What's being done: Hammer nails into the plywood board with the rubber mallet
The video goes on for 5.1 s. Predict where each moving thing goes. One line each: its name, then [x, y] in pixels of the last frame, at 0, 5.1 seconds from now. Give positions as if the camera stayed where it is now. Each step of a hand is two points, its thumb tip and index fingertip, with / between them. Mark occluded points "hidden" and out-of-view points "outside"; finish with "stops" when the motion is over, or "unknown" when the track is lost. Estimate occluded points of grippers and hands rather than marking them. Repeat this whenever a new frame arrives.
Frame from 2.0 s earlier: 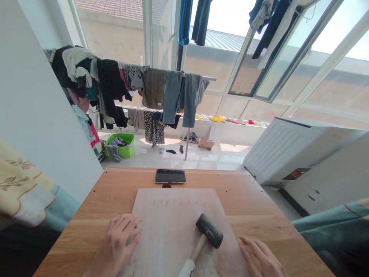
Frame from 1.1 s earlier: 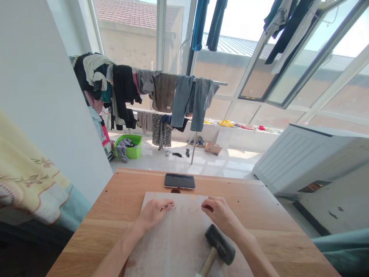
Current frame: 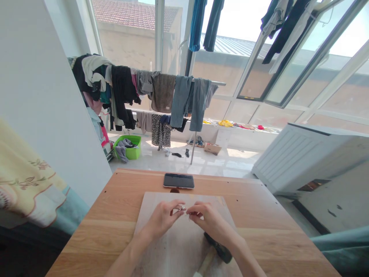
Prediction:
left hand: [185, 214]/[186, 206] [210, 210]/[215, 211]

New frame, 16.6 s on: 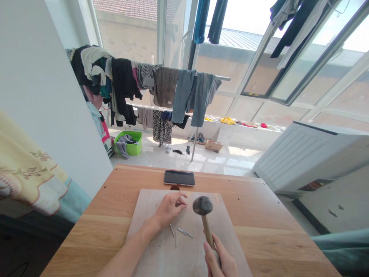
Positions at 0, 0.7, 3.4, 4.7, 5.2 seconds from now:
rubber mallet with wooden handle: [205, 219] [199, 212] [201, 219] hidden hidden
metal nail: [189, 235] [189, 235] [178, 203] stops
metal nail: [182, 232] [182, 232] [182, 232] hidden [166, 203]
left hand: [185, 207]/[188, 200] [186, 207]/[189, 201] [176, 205]/[180, 204] [185, 237]/[187, 238] [172, 204]/[174, 205]
right hand: [207, 242]/[204, 234] [200, 234]/[198, 228] [203, 244]/[201, 235] unknown

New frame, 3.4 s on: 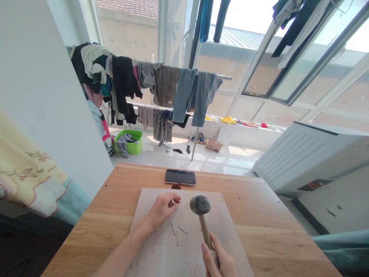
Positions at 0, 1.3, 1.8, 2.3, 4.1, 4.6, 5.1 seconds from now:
rubber mallet with wooden handle: [202, 219] hidden hidden hidden hidden hidden [188, 218]
metal nail: [183, 230] hidden [168, 202] [171, 202] [172, 205] stops
metal nail: [174, 229] [174, 229] [174, 229] [174, 229] hidden [164, 201] [165, 202]
left hand: [178, 204]/[181, 203] [187, 236]/[189, 237] [173, 203]/[175, 204] [171, 204]/[175, 201] [165, 230]/[175, 227] [163, 204]/[166, 205] [165, 204]/[168, 203]

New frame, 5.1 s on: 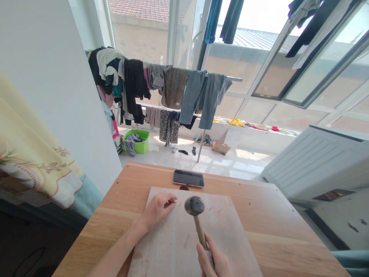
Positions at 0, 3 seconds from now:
metal nail: [186, 241] [167, 201]
left hand: [173, 204]/[177, 203] [166, 204]/[170, 198]

